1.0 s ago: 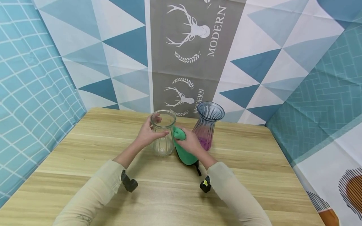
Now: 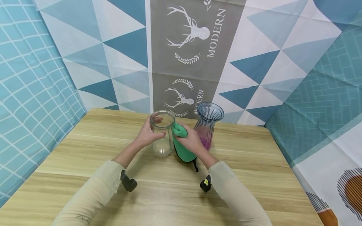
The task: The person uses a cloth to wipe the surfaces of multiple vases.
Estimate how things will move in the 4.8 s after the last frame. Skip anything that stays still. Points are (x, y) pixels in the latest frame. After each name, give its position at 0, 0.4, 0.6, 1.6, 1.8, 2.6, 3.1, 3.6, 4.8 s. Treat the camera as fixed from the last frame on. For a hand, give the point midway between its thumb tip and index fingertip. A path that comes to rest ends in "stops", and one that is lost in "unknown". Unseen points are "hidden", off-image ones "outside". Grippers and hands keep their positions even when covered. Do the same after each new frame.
green cleaning cloth: (183, 146) (183, 147) (184, 150) (183, 144) (182, 145) (185, 153) (185, 153) (183, 145) (184, 150)
right hand: (172, 130) (171, 131) (171, 134) (172, 129) (171, 129) (171, 138) (172, 137) (172, 129) (172, 134)

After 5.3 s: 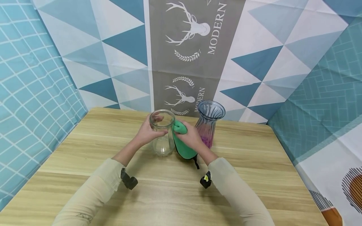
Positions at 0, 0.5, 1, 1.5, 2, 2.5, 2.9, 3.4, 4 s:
green cleaning cloth: (184, 144) (185, 148) (185, 151) (185, 147) (183, 143) (184, 146) (185, 150) (185, 146) (183, 143)
right hand: (172, 127) (171, 133) (172, 137) (174, 131) (172, 127) (170, 131) (171, 135) (173, 131) (171, 127)

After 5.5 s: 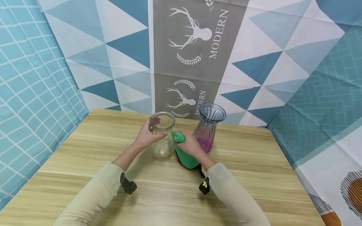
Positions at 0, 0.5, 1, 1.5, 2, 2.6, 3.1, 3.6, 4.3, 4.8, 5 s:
green cleaning cloth: (186, 153) (189, 149) (196, 149) (202, 150) (212, 150) (228, 150) (229, 147) (225, 144) (222, 147) (220, 154) (220, 157)
left hand: (159, 124) (154, 127) (152, 136) (159, 142) (169, 143) (184, 139) (193, 129) (198, 124) (202, 127) stops
right hand: (173, 138) (176, 134) (183, 132) (190, 132) (200, 133) (218, 133) (221, 129) (219, 126) (215, 129) (212, 137) (212, 141)

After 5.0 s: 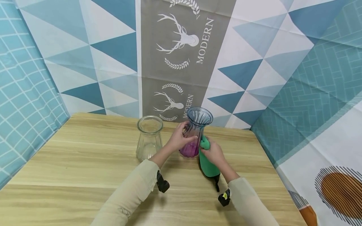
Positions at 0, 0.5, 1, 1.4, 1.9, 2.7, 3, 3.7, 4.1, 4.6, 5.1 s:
green cleaning cloth: (208, 159) (210, 158) (211, 146) (209, 148) (209, 156) (211, 151) (212, 146) (211, 147) (210, 152) (211, 156) (211, 153)
right hand: (200, 143) (202, 142) (206, 129) (204, 131) (200, 140) (204, 136) (206, 130) (204, 132) (203, 137) (202, 141) (203, 138)

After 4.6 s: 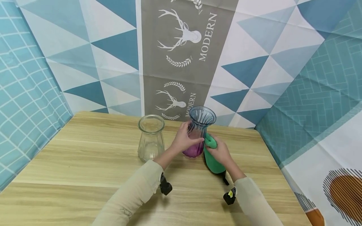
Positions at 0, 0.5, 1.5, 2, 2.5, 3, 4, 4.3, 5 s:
green cleaning cloth: (213, 156) (214, 153) (213, 152) (213, 156) (213, 155) (215, 146) (214, 151) (214, 154) (215, 146)
right hand: (204, 140) (206, 137) (206, 136) (204, 141) (206, 140) (209, 130) (205, 137) (204, 139) (209, 130)

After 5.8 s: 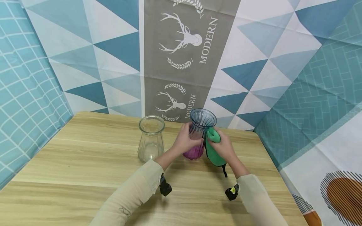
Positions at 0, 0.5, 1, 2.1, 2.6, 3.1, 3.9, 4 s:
right hand: (208, 133) (205, 139) (207, 137) (209, 131) (207, 136) (206, 141) (209, 130) (209, 130)

